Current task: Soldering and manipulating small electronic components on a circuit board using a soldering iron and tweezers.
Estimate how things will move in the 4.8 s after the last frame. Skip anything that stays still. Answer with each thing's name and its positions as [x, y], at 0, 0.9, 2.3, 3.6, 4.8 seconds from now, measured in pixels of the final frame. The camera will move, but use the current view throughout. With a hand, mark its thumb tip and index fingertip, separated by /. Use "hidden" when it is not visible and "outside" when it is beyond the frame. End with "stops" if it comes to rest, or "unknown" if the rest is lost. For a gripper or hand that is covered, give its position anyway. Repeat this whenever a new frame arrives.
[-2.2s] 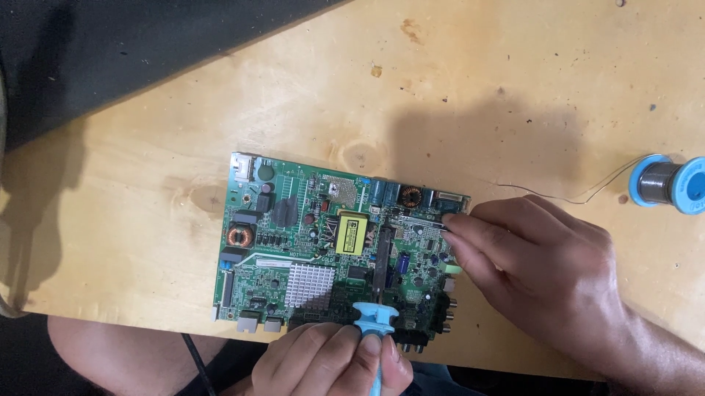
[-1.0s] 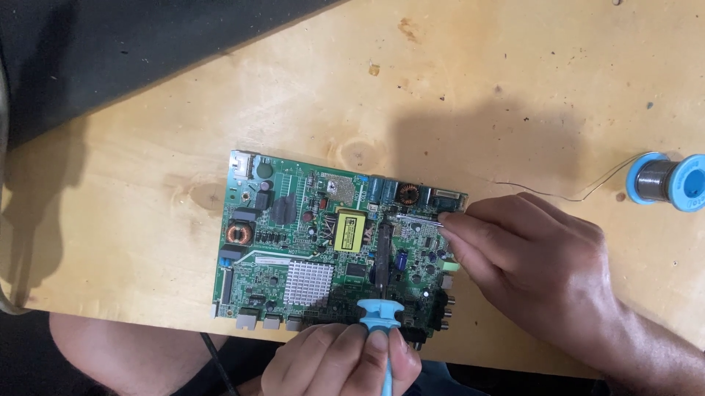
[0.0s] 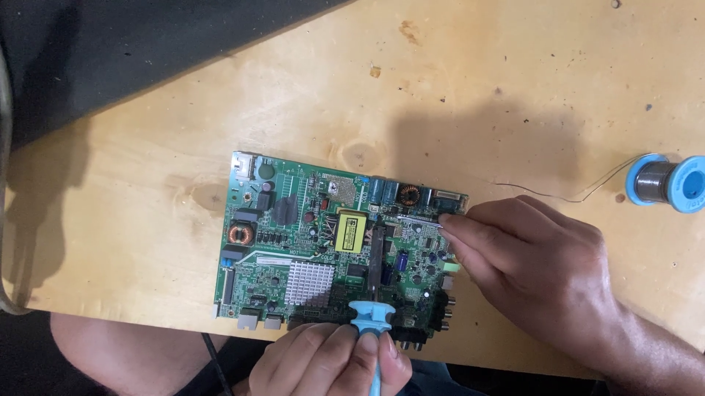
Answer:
blue-handled soldering iron: [372, 315] [378, 315] [381, 314] [362, 329] [117, 297]
curved metal tweezers: [438, 225] [437, 224] [437, 224] [450, 225] [461, 104]
left hand: [389, 337]/[369, 347] [396, 338]/[374, 350] [401, 338]/[377, 346] [374, 346]/[353, 369] [146, 324]/[71, 332]
right hand: [451, 231]/[451, 226] [451, 229]/[449, 226] [452, 230]/[449, 229] [464, 225]/[462, 227] [461, 107]/[466, 106]

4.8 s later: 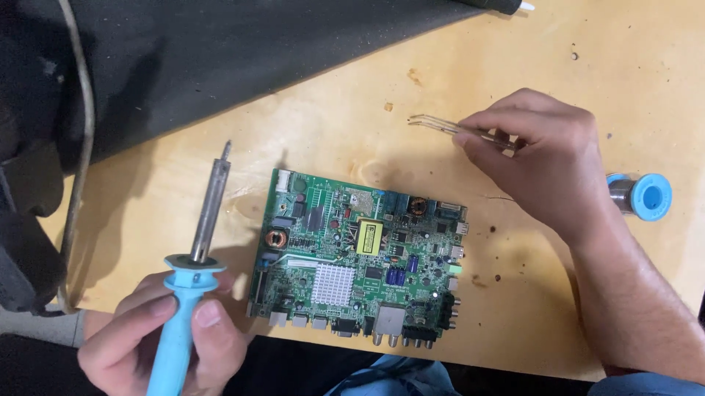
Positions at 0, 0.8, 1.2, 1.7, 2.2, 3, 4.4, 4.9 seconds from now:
blue-handled soldering iron: [192, 278] [203, 271] [204, 272] [318, 357] [379, 316] [382, 303] [387, 313] [390, 308]
curved metal tweezers: [460, 131] [460, 130] [458, 128] [461, 216] [447, 234] [445, 234] [456, 236] [457, 233]
left hand: [212, 302]/[157, 305] [225, 287]/[170, 298] [224, 290]/[170, 299] [319, 373]/[327, 352] [388, 334]/[372, 350] [393, 328]/[377, 333] [399, 333]/[380, 348] [402, 331]/[383, 344]
right hand: [460, 134]/[465, 132] [462, 133]/[463, 130] [464, 129]/[463, 130] [467, 203]/[466, 205] [457, 235]/[456, 234] [458, 235]/[455, 238] [470, 235]/[461, 235] [471, 233]/[467, 235]

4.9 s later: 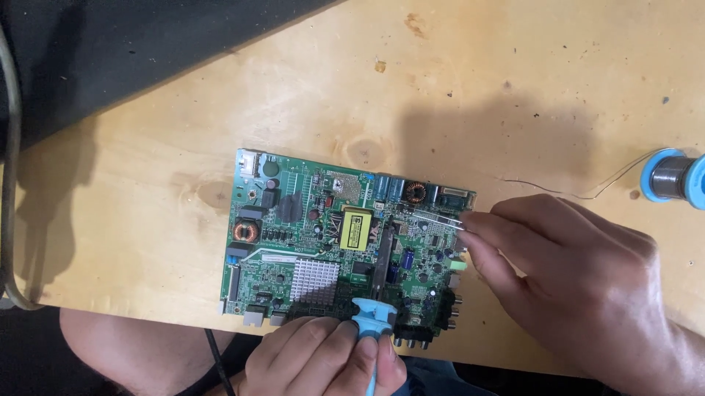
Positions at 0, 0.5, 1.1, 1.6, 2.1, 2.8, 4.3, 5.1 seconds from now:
blue-handled soldering iron: [374, 315] [375, 313] [375, 313] [368, 315] [368, 310] [369, 310] [379, 323] [380, 341]
curved metal tweezers: [459, 225] [454, 226] [453, 226] [452, 227] [448, 226] stops
right hand: [476, 226]/[471, 229] [470, 228]/[465, 229] [471, 227]/[464, 229] [469, 229]/[465, 229] [465, 229]/[460, 231] [460, 231]/[459, 230] stops

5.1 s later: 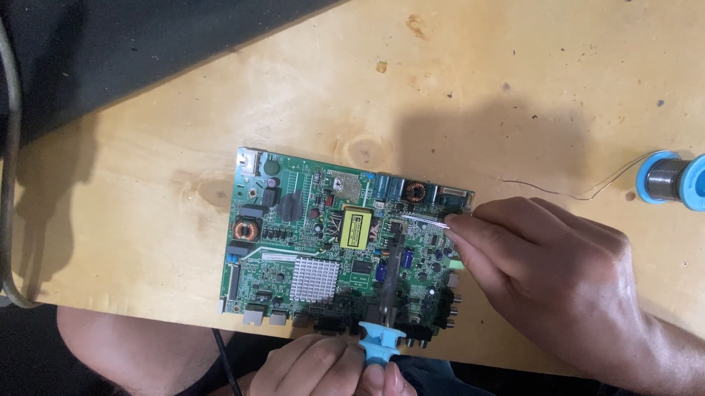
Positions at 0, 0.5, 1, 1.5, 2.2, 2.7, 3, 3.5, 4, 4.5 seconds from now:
blue-handled soldering iron: [380, 340] [378, 326] [378, 316] [380, 316] [381, 316] [388, 329] [383, 323] [376, 323] [376, 316] [377, 316]
left hand: [387, 358]/[368, 367] [385, 348]/[369, 361] [390, 346]/[371, 352] [395, 346]/[375, 349] [397, 345]/[376, 347] [399, 353]/[375, 359] [395, 349]/[373, 355] [390, 350]/[369, 359] [389, 344]/[369, 352] [389, 342]/[368, 357]

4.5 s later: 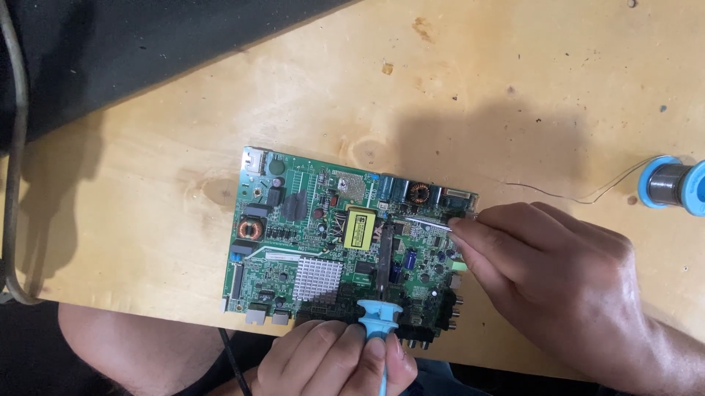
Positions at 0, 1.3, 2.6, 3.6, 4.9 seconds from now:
blue-handled soldering iron: [379, 316] [384, 319] [385, 315] [399, 315] [399, 315]
left hand: [392, 342]/[370, 356] [402, 347]/[377, 353] [401, 341]/[379, 354] [420, 341]/[406, 348] [416, 340]/[399, 357]

